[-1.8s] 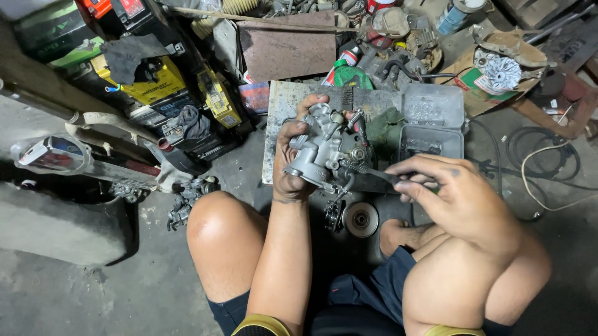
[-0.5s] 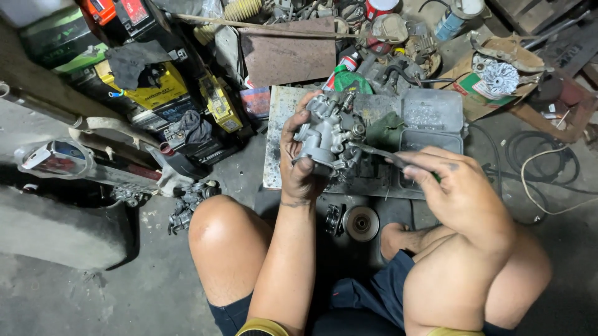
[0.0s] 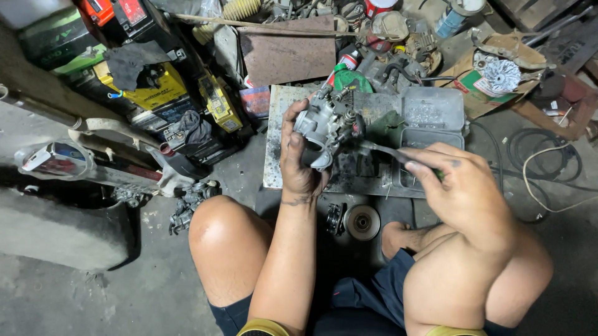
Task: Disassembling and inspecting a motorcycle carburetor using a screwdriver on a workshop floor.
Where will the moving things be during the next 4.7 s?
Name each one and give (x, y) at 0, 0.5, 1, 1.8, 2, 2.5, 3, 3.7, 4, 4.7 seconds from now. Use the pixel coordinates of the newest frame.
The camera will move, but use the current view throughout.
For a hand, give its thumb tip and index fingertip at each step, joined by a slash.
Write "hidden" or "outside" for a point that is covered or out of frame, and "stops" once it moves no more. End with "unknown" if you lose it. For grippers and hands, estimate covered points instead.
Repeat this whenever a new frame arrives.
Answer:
gray toothbrush with green grip: (394, 153) (397, 148) (395, 150) (407, 144) (408, 148) (400, 161) (399, 161) (395, 161) (396, 161) (386, 159)
left hand: (300, 138)/(305, 104) (287, 124)/(313, 102) (289, 115)/(320, 102) (276, 120)/(318, 106) (281, 121)/(326, 106) (284, 124)/(327, 107) (288, 120)/(332, 107) (286, 119)/(329, 105) (284, 119)/(327, 107) (292, 123)/(332, 106)
right hand: (413, 168)/(403, 154) (417, 159)/(403, 142) (406, 158)/(395, 144) (421, 159)/(408, 138) (419, 166)/(414, 141) (412, 173)/(413, 161) (414, 171)/(414, 161) (408, 172)/(409, 161) (414, 175)/(409, 162) (401, 172)/(400, 163)

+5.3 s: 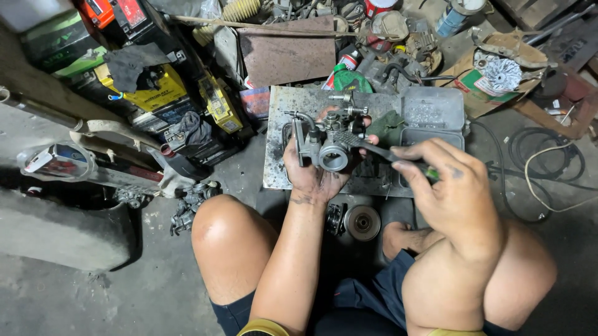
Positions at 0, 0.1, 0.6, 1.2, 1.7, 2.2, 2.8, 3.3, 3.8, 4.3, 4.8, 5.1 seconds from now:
silver metal carburetor: (328, 137) (326, 137) (319, 136) (329, 138) (334, 147) (341, 149) (326, 140) (326, 138) (326, 138) (327, 136) (333, 140) (346, 153)
gray toothbrush with green grip: (387, 154) (385, 161) (389, 151) (415, 142) (421, 147) (422, 153) (395, 164) (389, 164) (393, 157) (391, 154) (414, 136) (419, 141)
left hand: (294, 127)/(333, 107) (295, 126)/(334, 106) (295, 124)/(340, 109) (292, 115)/(335, 110) (281, 113)/(349, 124) (281, 114)/(356, 115) (280, 119)/(329, 112) (284, 128)/(318, 113) (283, 133)/(314, 115) (285, 129)/(317, 112) (281, 122)/(336, 116) (287, 120)/(357, 125)
right hand: (400, 167)/(401, 155) (399, 176)/(399, 164) (399, 165)/(400, 150) (427, 149)/(424, 139) (440, 156)/(433, 141) (441, 163)/(434, 149) (408, 179)/(409, 165) (402, 178)/(403, 170) (407, 168)/(411, 159) (405, 167)/(412, 157) (425, 155)/(430, 144) (427, 155)/(427, 139)

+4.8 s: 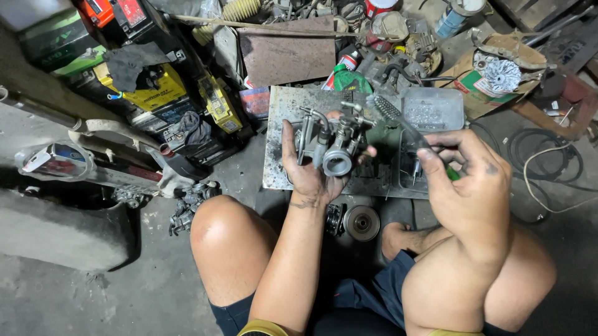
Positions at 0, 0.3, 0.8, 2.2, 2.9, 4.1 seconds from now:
silver metal carburetor: (334, 140) (347, 153) (346, 148) (343, 145) stops
gray toothbrush with green grip: (416, 136) (420, 141) (407, 159) (416, 160) (417, 164) (423, 170)
left hand: (281, 121)/(337, 116) (287, 119)/(358, 125) (297, 116)/(363, 123) (299, 113)/(358, 127) (295, 114)/(356, 126) (292, 115)/(354, 122)
right hand: (426, 155)/(431, 144) (428, 155)/(429, 139) (416, 166)/(408, 154) (444, 170)/(433, 156) (440, 174)/(433, 162) (448, 184)/(438, 172)

